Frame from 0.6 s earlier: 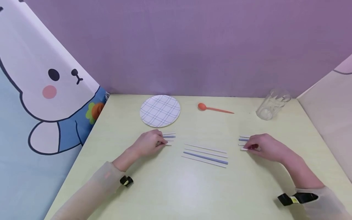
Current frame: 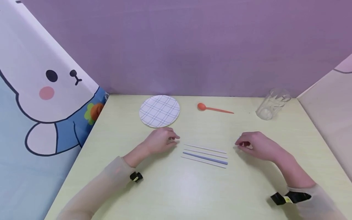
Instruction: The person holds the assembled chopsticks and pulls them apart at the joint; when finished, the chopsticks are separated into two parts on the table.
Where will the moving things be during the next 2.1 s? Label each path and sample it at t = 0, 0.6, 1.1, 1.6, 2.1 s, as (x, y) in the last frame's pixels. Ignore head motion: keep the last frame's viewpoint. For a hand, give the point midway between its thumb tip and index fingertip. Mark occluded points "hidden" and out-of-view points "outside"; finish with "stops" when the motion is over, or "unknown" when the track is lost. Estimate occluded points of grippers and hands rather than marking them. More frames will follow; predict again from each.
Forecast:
white chopstick half: (195, 146) (196, 146) (196, 140) (196, 135) (197, 137)
white chopstick half: (216, 151) (216, 150) (214, 141) (213, 134) (214, 137)
left hand: (177, 141) (197, 146) (196, 142) (197, 137) (197, 140)
right hand: (237, 148) (212, 149) (210, 141) (208, 139) (211, 142)

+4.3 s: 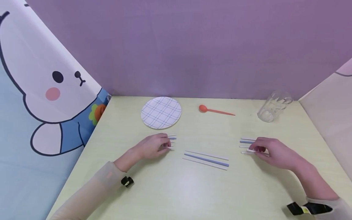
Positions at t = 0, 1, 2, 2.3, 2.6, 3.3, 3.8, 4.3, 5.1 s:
white chopstick half: (167, 147) (166, 148) hidden hidden (160, 149) stops
white chopstick half: (255, 152) (252, 158) hidden hidden hidden hidden (254, 159) stops
white chopstick half: (196, 153) (196, 153) (196, 153) (196, 153) (197, 153) (198, 134) (180, 133) (162, 131) (163, 153)
white chopstick half: (218, 158) (218, 158) (218, 158) (218, 158) (217, 156) (215, 136) (234, 135) (256, 134) (253, 159)
left hand: (168, 149) (166, 149) (188, 143) (198, 148) (200, 153) (199, 137) unknown
right hand: (252, 153) (250, 160) (229, 151) (218, 153) (213, 156) (210, 140) unknown

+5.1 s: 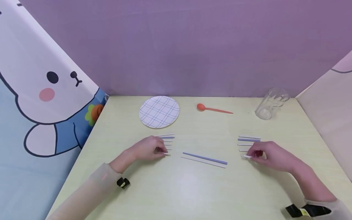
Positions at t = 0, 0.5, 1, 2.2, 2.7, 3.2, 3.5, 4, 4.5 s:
blue chopstick half: (194, 156) (194, 156) (194, 156) (195, 153) (195, 140) (195, 140) (195, 141) (189, 140) (167, 144)
blue chopstick half: (216, 161) (216, 161) (216, 161) (213, 156) (214, 139) (214, 140) (215, 141) (221, 140) (249, 144)
left hand: (164, 155) (163, 155) (170, 152) (197, 155) (199, 141) (199, 141) (198, 142) (192, 142) (170, 146)
right hand: (250, 159) (248, 163) (242, 158) (210, 157) (209, 141) (208, 142) (209, 142) (216, 142) (241, 146)

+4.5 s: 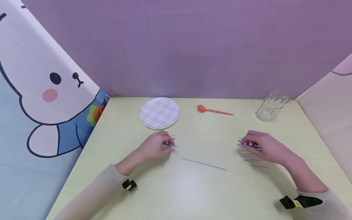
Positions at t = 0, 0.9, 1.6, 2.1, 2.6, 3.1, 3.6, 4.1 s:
blue chopstick half: (168, 145) (160, 163) (161, 160) (153, 157) stops
blue chopstick half: (249, 146) (253, 168) (257, 167) (254, 168) (249, 170) stops
white chopstick half: (193, 161) (193, 161) (193, 161) (193, 161) (192, 161) (192, 150) (193, 145) (195, 145)
white chopstick half: (215, 166) (215, 166) (215, 166) (215, 166) (213, 165) (211, 152) (210, 145) (212, 145)
left hand: (171, 147) (164, 164) (167, 158) (192, 156) (196, 160) (196, 154) (194, 148) (196, 147)
right hand: (241, 147) (249, 170) (243, 166) (212, 163) (209, 166) (207, 153) (206, 149) (209, 149)

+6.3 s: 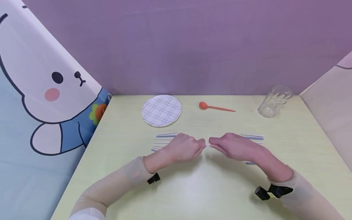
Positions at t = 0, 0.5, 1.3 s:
white chopstick half: (199, 144) (191, 139) hidden
white chopstick half: (216, 145) (228, 134) hidden
left hand: (198, 148) (184, 140) unknown
right hand: (214, 149) (230, 138) unknown

